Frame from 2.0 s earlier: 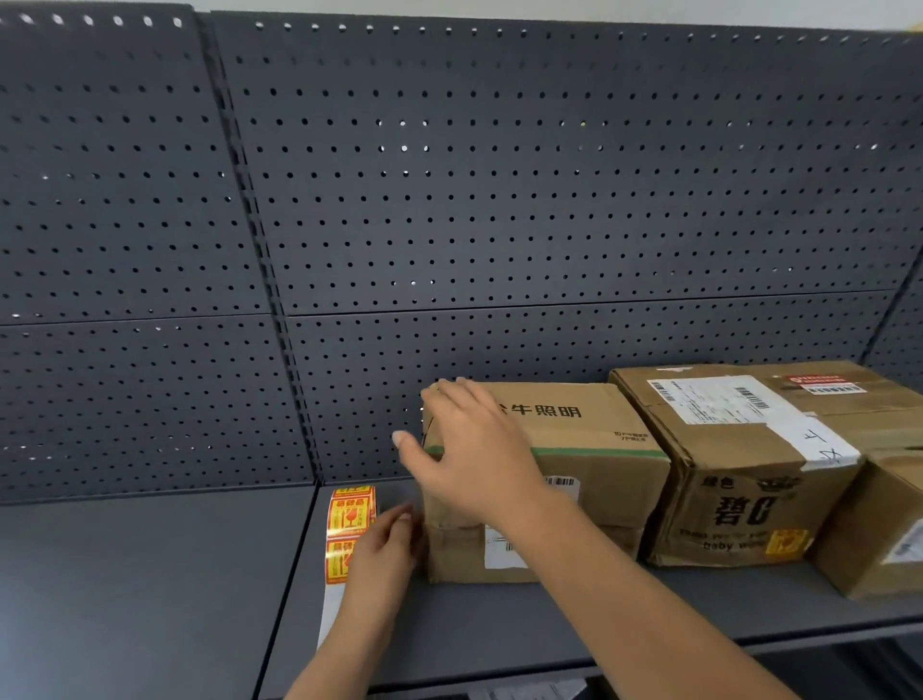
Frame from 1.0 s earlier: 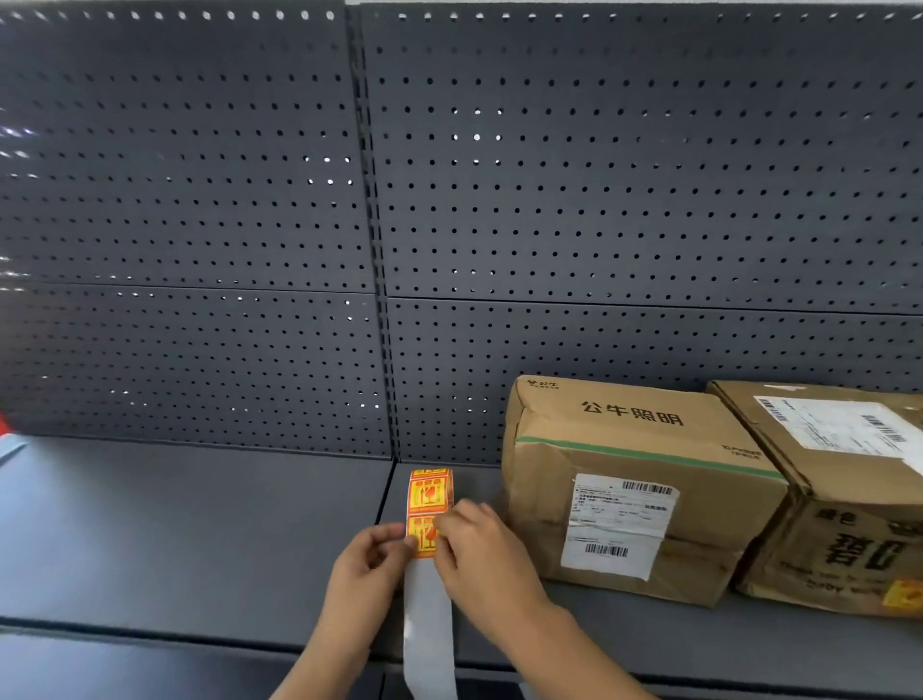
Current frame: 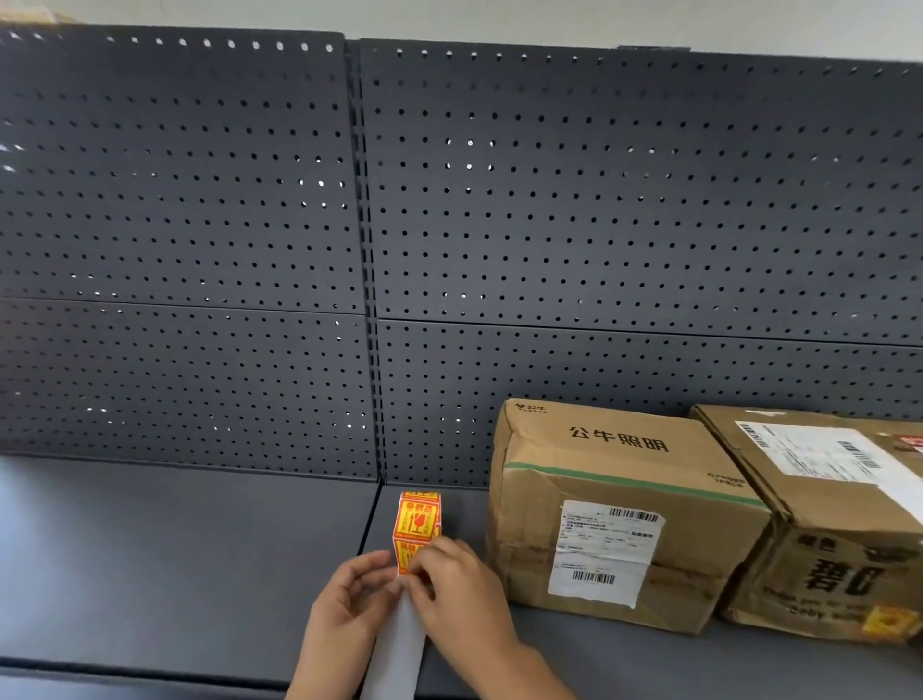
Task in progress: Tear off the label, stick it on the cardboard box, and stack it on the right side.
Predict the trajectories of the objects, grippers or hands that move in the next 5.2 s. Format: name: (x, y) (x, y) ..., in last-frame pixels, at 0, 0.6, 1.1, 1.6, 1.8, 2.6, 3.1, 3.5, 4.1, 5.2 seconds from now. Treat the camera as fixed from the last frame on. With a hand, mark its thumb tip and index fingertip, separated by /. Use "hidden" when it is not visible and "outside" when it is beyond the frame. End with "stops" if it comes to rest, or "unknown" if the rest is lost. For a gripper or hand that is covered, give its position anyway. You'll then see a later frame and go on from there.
yellow and red fragile sticker: (412, 556) (412, 550) (414, 541) (422, 515) (421, 528) (439, 490) (441, 477) (458, 470) (570, 459) (724, 458)
left hand: (399, 594)/(392, 564) (392, 586)/(390, 558) (396, 583)/(387, 554) (412, 575)/(415, 540) (400, 568)/(400, 539) (426, 497)/(429, 494) (423, 482)/(416, 478) (438, 473)/(436, 465) (554, 454)/(547, 445) (723, 447)/(706, 444)
right hand: (404, 566)/(406, 567) (406, 561)/(402, 562) (407, 557)/(404, 563) (429, 545)/(423, 556) (440, 532)/(429, 542) (448, 517)/(445, 508) (476, 470)/(469, 469) (480, 474)/(482, 473) (605, 461)/(604, 464) (749, 455)/(756, 457)

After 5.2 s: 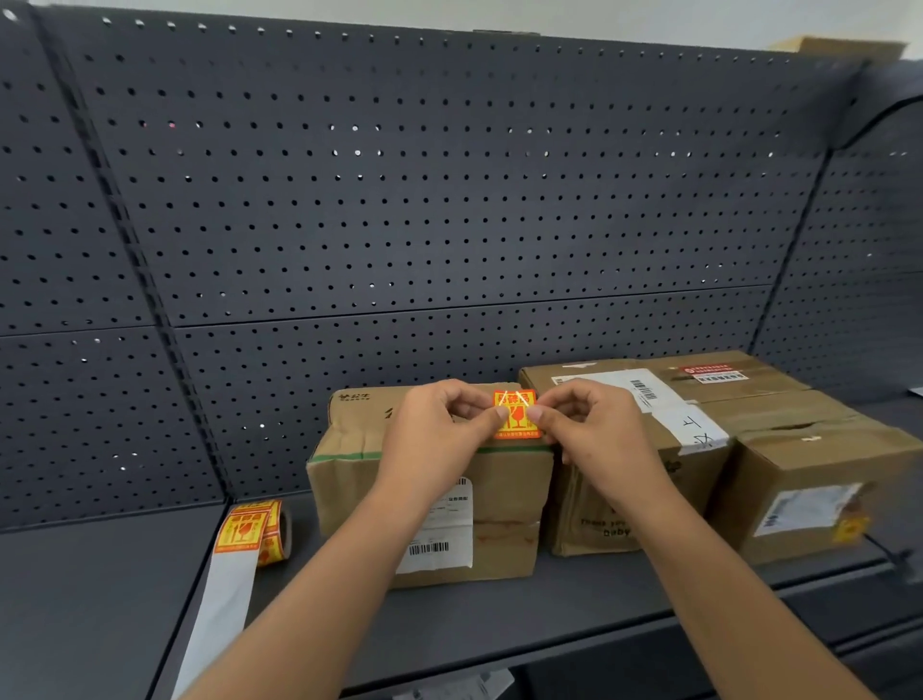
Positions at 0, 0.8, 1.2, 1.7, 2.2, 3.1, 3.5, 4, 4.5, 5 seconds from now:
yellow and red fragile sticker: (516, 414) (520, 424) (520, 428) (516, 432) (516, 435) stops
left hand: (504, 405)/(493, 405) (513, 416)/(501, 412) (516, 420)/(500, 414) (513, 421)/(495, 417) (501, 416)/(489, 416) (499, 411)/(483, 414) (496, 414)/(485, 416) (490, 406)/(482, 413) (501, 399)/(485, 404) (503, 407)/(495, 405)

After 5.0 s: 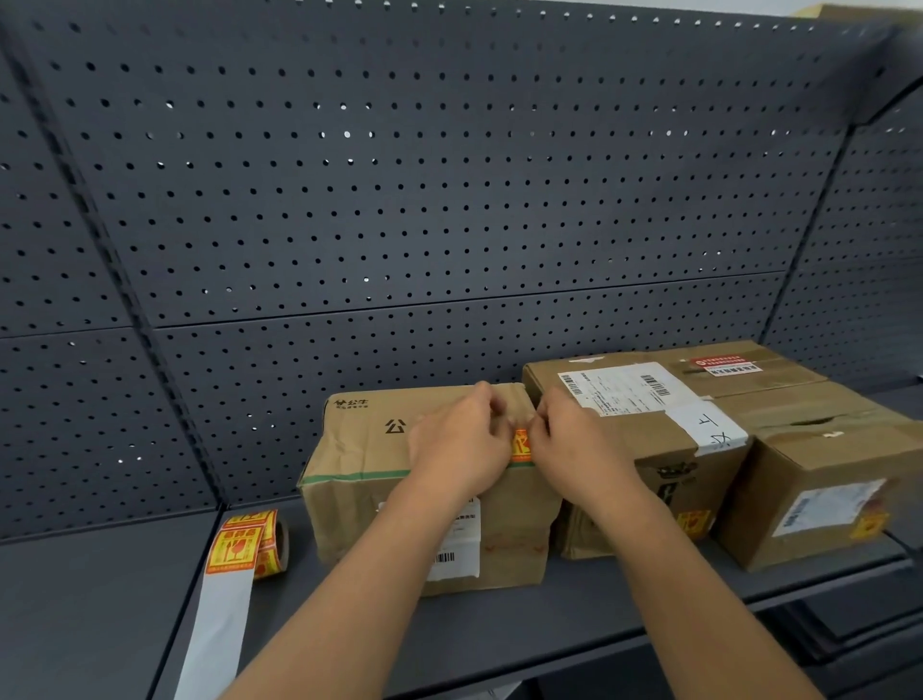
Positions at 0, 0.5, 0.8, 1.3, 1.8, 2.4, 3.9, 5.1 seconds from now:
cardboard box with green stripe: (430, 488) (430, 488) (430, 488) (443, 493) (436, 495) (419, 470) (406, 523) (371, 498)
yellow and red fragile sticker: (522, 445) (530, 444) (526, 443) (521, 442) (515, 447) (520, 481) (494, 600) (480, 584)
left hand: (510, 408)/(501, 405) (524, 416)/(501, 401) (515, 417)/(500, 401) (350, 406)/(330, 416) (344, 426)/(357, 439) (325, 473)/(297, 427) (306, 477)/(305, 461) (250, 451)/(273, 435)
right hand: (531, 411)/(538, 426) (526, 414)/(546, 416) (528, 409)/(540, 430) (526, 413)/(533, 421) (524, 424)/(519, 447) (526, 458)/(514, 435) (481, 451)/(489, 432) (477, 427)/(454, 422)

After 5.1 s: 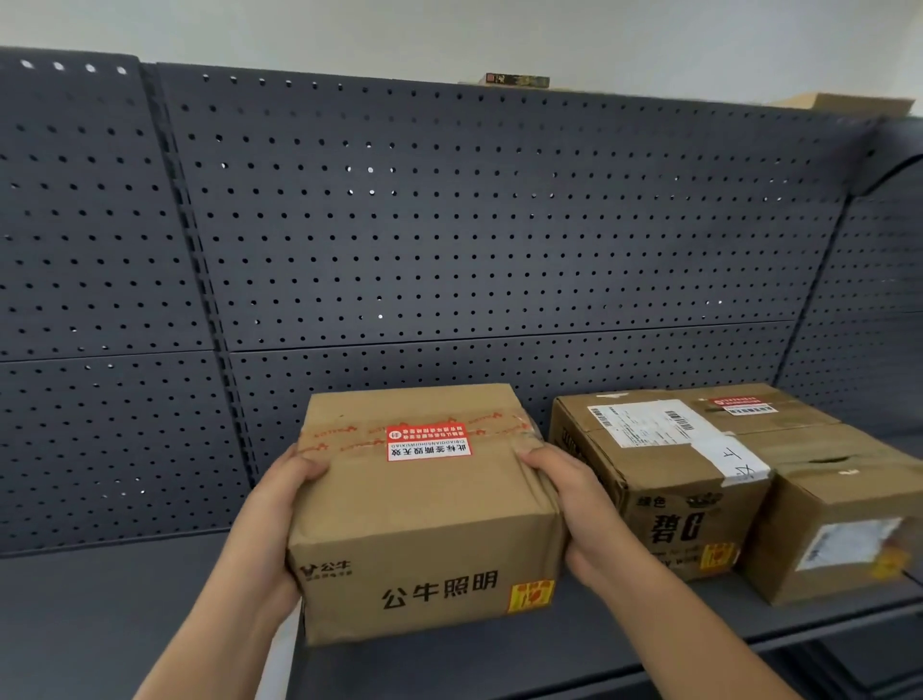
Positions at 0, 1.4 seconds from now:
cardboard box with green stripe: (427, 512) (704, 382)
yellow and red fragile sticker: (531, 595) (815, 443)
left hand: (328, 462)/(344, 450) (632, 326)/(620, 322)
right hand: (524, 450)/(502, 445) (787, 325)/(759, 341)

